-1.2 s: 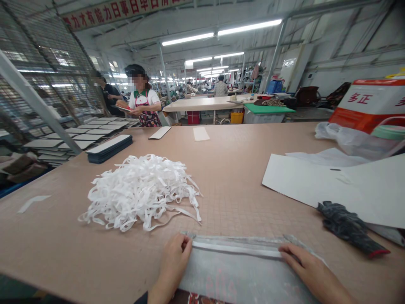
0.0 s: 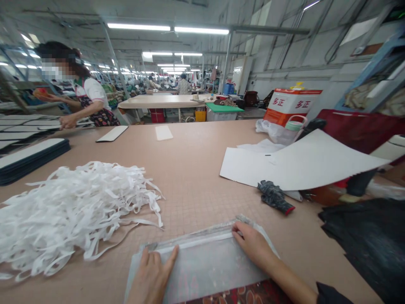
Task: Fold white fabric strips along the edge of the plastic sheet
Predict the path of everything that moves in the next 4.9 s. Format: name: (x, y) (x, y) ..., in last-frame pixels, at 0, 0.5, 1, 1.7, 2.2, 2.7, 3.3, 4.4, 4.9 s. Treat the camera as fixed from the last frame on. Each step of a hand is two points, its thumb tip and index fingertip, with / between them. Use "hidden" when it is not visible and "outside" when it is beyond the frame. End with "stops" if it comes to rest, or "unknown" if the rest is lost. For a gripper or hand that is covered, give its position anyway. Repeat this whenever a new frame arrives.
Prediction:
grey sheet with red patterned underside: (206, 269) (206, 269) (206, 269) (206, 269) (206, 269) (222, 255) (240, 252) stops
white fabric strip: (197, 242) (191, 242) (200, 239) (199, 240) (201, 239) (212, 236) stops
left hand: (153, 269)/(175, 248) (206, 249)/(213, 242) (203, 248)/(213, 240) (171, 268)/(185, 253) unknown
right hand: (236, 233)/(234, 235) (242, 232)/(238, 233) (257, 227)/(252, 224) (252, 242)/(243, 240) (239, 245)/(229, 238) (264, 232)/(258, 234) (261, 228)/(259, 222) (255, 221)/(255, 223) (254, 219)/(253, 218)

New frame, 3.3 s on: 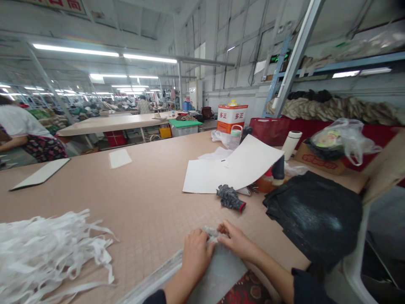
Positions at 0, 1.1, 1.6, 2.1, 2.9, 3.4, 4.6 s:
grey sheet with red patterned underside: (202, 277) (211, 271) (208, 273) (207, 274) (181, 295) outside outside
white fabric strip: (175, 270) (180, 265) (178, 267) (175, 267) (137, 296) outside hidden
left hand: (212, 243)/(209, 242) (211, 244)/(215, 238) (212, 245)/(216, 238) (205, 243)/(209, 243) (170, 279)/(176, 280) (162, 292)/(167, 291) outside
right hand: (222, 239)/(219, 234) (218, 233)/(218, 235) (216, 231)/(215, 231) (218, 237)/(211, 239) (217, 254)/(207, 252) (187, 278)/(181, 278) outside

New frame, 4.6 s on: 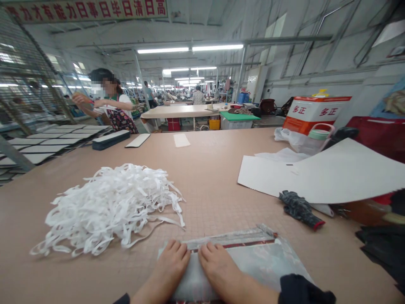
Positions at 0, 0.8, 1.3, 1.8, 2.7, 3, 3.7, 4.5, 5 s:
grey sheet with red patterned underside: (235, 270) (227, 273) (224, 276) (220, 278) (222, 278) (222, 278) (216, 272) (225, 267) (225, 265)
left hand: (187, 258)/(188, 256) (174, 266)/(182, 259) (168, 262)/(170, 251) (169, 256)/(167, 248) (167, 263)/(178, 251) (168, 263)/(177, 252) (170, 258)/(179, 250) unknown
right hand: (205, 262)/(202, 257) (197, 273)/(193, 264) (200, 252)/(195, 251) (184, 248)/(174, 245) (176, 247)/(173, 247) (177, 244)/(174, 245) (214, 258)/(213, 256) (281, 281)/(266, 264) (244, 246)/(239, 246)

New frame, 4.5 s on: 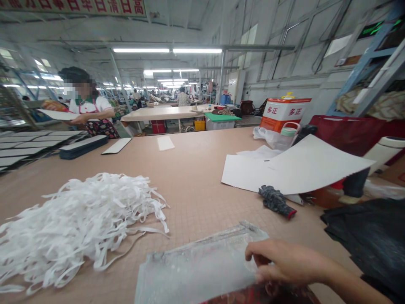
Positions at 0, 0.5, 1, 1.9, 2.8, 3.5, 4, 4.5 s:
grey sheet with red patterned underside: (209, 274) (212, 271) (215, 275) (207, 278) (196, 283) (200, 287) (220, 258) (209, 266)
right hand: (261, 279)/(248, 264) (229, 247)/(225, 248) (228, 247)/(225, 251) (217, 247)/(214, 253) (176, 268)/(173, 273) (177, 278)/(172, 281) (164, 303)/(158, 273) (268, 235)/(264, 236)

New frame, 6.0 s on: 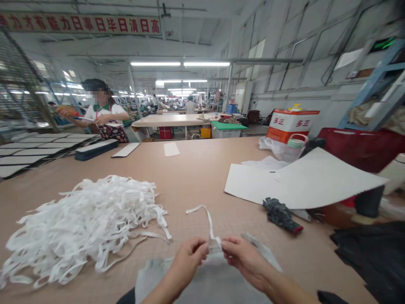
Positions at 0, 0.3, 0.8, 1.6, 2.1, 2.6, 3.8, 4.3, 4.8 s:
grey sheet with red patterned underside: (212, 280) (212, 280) (212, 280) (212, 280) (212, 280) (212, 280) (212, 280) (212, 280) (237, 268)
white fabric strip: (209, 220) (205, 224) (198, 260) (203, 262) (201, 260) (201, 260) (215, 252) (208, 256) (211, 257)
left hand: (206, 243)/(207, 249) (208, 256)/(205, 261) (163, 275)/(166, 278) (158, 273)/(160, 270) (159, 279)/(174, 265) (204, 267)/(213, 259) (220, 262)/(232, 256) (194, 274)/(206, 263) unknown
right hand: (221, 246)/(222, 249) (208, 255)/(201, 266) (227, 241)/(223, 243) (231, 257)/(230, 259) (233, 256)/(231, 259) (235, 256)/(231, 258) (270, 248)/(263, 242) (261, 263)/(249, 257) (275, 257)/(271, 258)

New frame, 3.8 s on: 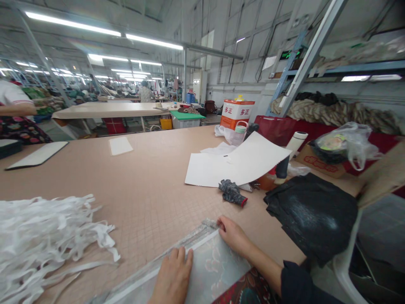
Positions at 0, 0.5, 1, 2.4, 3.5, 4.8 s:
grey sheet with red patterned underside: (199, 270) (199, 270) (186, 287) (240, 259) (239, 269) outside
white fabric strip: (174, 258) (167, 265) (171, 263) (181, 250) (176, 258) outside
left hand: (179, 267)/(192, 252) (149, 296)/(166, 273) unknown
right hand: (224, 229)/(219, 226) (217, 248)/(208, 247) (228, 236)/(225, 238) (220, 225)/(219, 226) (220, 235)/(213, 237) (185, 252)/(185, 256)

